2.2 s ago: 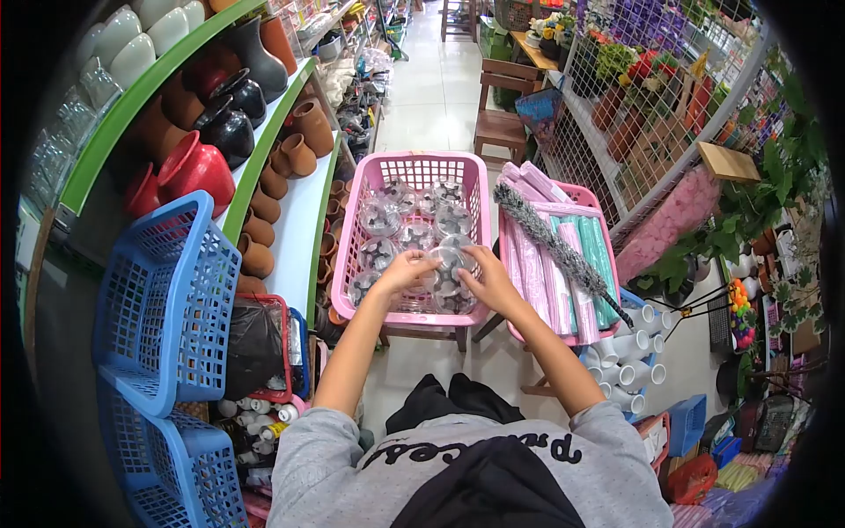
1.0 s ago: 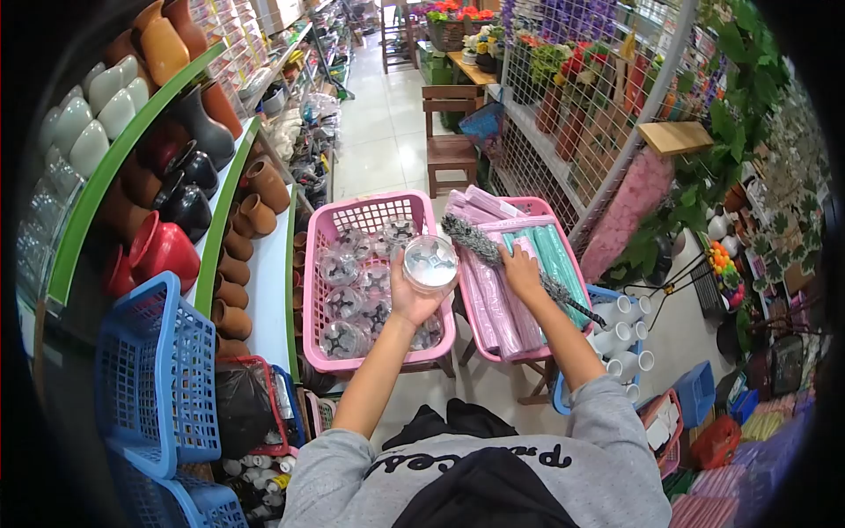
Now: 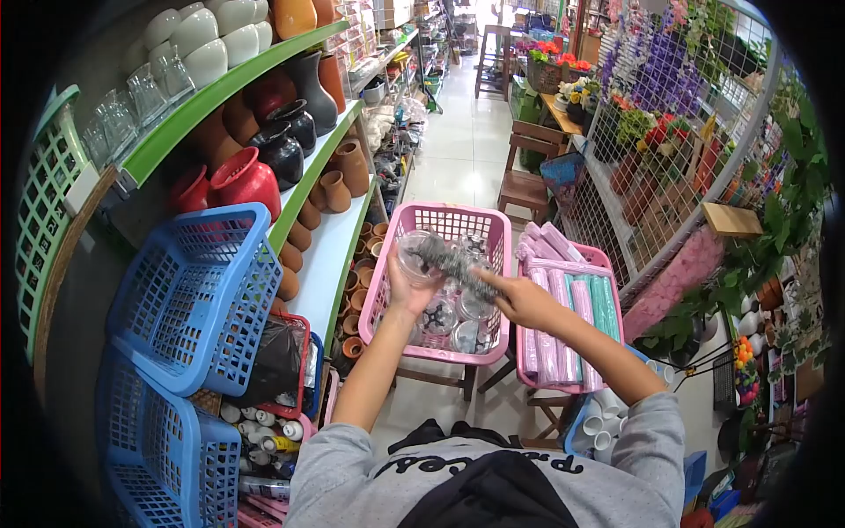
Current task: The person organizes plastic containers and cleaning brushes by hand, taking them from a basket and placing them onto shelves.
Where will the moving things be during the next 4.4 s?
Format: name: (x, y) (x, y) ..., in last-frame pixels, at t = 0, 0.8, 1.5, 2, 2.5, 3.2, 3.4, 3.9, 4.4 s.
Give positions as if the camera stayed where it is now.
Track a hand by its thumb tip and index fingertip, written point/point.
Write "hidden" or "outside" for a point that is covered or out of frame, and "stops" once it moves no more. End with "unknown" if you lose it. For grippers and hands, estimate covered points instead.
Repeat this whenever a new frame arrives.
clear round plastic container: (420, 257) (442, 252) (433, 255) (432, 255) (433, 254) (432, 242) (440, 246) stops
left hand: (393, 240)/(430, 232) (456, 264)/(454, 238) (445, 259)/(434, 242) (447, 270)/(434, 248) (449, 264)/(431, 249) (424, 242)/(423, 234) (430, 239)/(425, 222) (402, 248)/(407, 235) (413, 238)/(425, 235)
right hand: (490, 294)/(472, 263) (501, 289)/(493, 247) (491, 291)/(488, 252) (487, 302)/(481, 261) (491, 295)/(486, 257) (490, 304)/(479, 264) (491, 290)/(491, 249) (482, 303)/(472, 265) (488, 297)/(486, 261)

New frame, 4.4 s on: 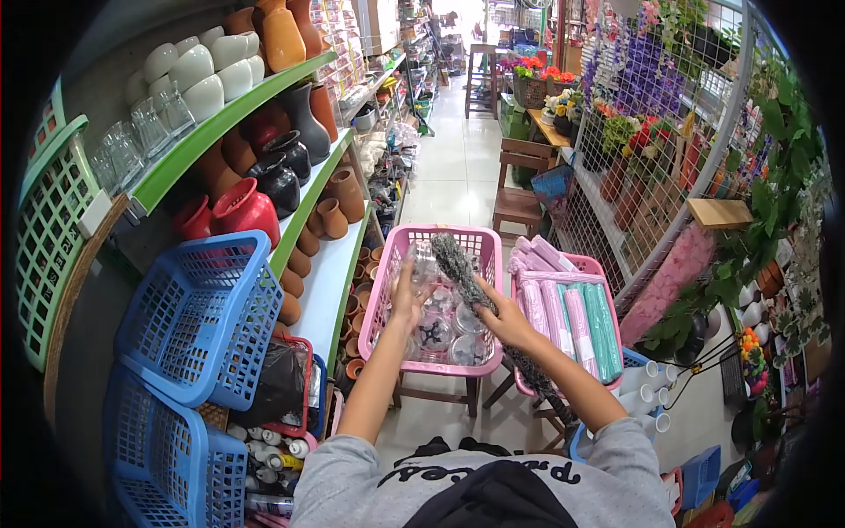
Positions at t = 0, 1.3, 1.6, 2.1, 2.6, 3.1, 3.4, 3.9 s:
gray fluffy duster: (499, 318) (537, 294) (526, 304) (534, 303) (504, 328) (512, 316) (521, 315) (551, 315)
clear round plastic container: (424, 267) (437, 277) (427, 265) (428, 276) (426, 282) (417, 288) (426, 287) (474, 320)
left hand: (403, 257)/(416, 255) (411, 262)/(444, 262) (403, 251)/(436, 248) (401, 262)/(436, 261) (399, 271)/(436, 266) (391, 277)/(425, 274) (401, 272)/(432, 272) (493, 346)/(470, 308)
right hand: (478, 309)/(474, 275) (489, 289)/(489, 271) (484, 305)/(480, 284) (494, 298)/(492, 276) (461, 318)/(463, 298) (468, 304)/(469, 282) (484, 310)/(484, 288) (528, 300)/(534, 285)

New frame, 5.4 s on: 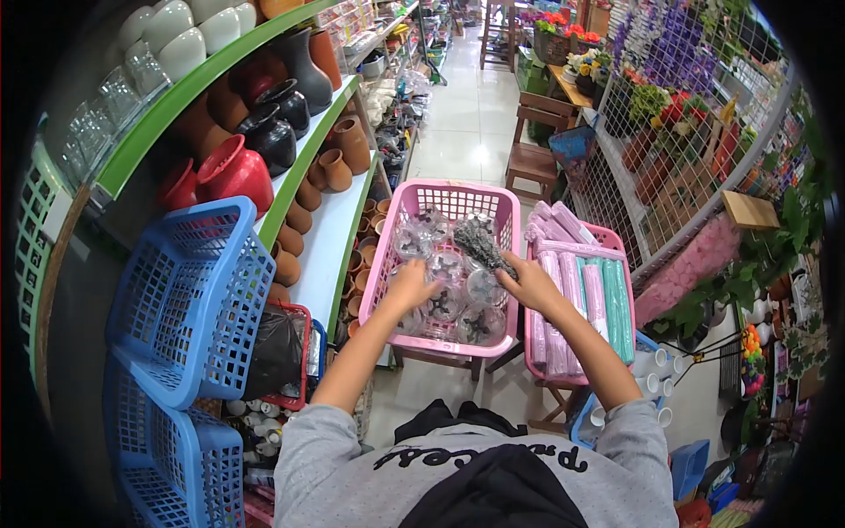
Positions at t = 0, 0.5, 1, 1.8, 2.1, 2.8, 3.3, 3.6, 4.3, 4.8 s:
gray fluffy duster: (531, 285) (511, 285) (521, 281) (505, 286) (501, 297) (529, 281) (513, 278) (523, 272) (521, 271) (518, 279)
clear round plastic container: (405, 279) (411, 279) (417, 263) (446, 248) (441, 249) (442, 249) (440, 246) (438, 250) (456, 256) (442, 246)
left hand: (442, 287)/(422, 261) (416, 302)/(399, 264) (428, 291)/(407, 257) (432, 237)/(442, 232) (420, 231)/(446, 221) (414, 230)/(453, 226) (408, 232)/(443, 224) (406, 235)/(442, 225) (442, 253)/(453, 240) (458, 258)/(445, 237)
right hand: (499, 272)/(501, 253) (463, 272)/(464, 254) (477, 268)/(481, 252) (472, 260)/(474, 244) (465, 267)/(472, 248) (495, 265)/(489, 239) (487, 260)/(485, 228) stops

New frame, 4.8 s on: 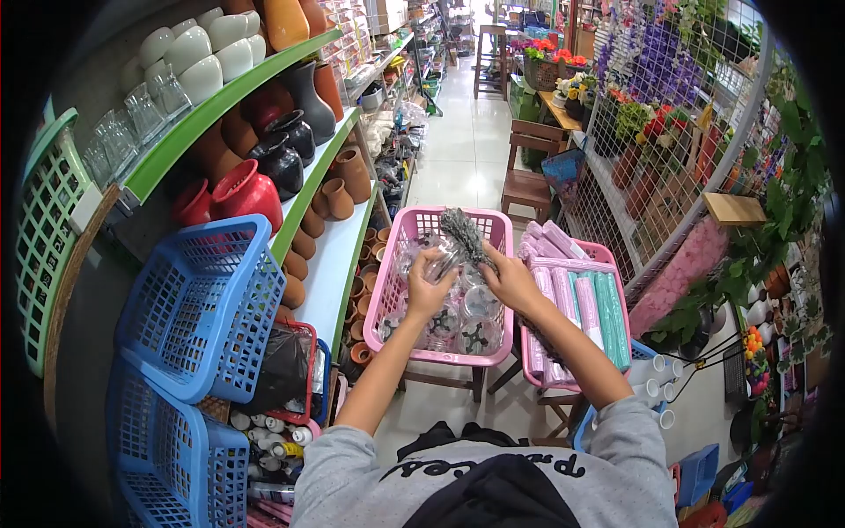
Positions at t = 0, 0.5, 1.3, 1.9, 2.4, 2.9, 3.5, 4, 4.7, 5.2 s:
gray fluffy duster: (510, 288) (507, 293) (507, 292) (515, 298) (520, 282) (509, 294) (522, 300) (529, 296) (520, 295) (542, 298)
left hand: (454, 271)/(442, 252) (453, 272)/(436, 254) (433, 262)/(424, 250) (426, 246)/(439, 237) (428, 254)/(440, 240) (438, 243)/(464, 250) (418, 242)/(450, 237) (408, 246)/(439, 236) (411, 252)/(443, 245) (421, 257)/(451, 252)
right hand: (482, 268)/(481, 243) (483, 272)/(481, 244) (476, 269)/(478, 246) (487, 295)/(470, 264) (496, 262)/(498, 234) (483, 264)/(487, 237) (485, 300)/(473, 276) (489, 299)/(472, 272) (492, 287)/(482, 257) (525, 283)/(526, 251)

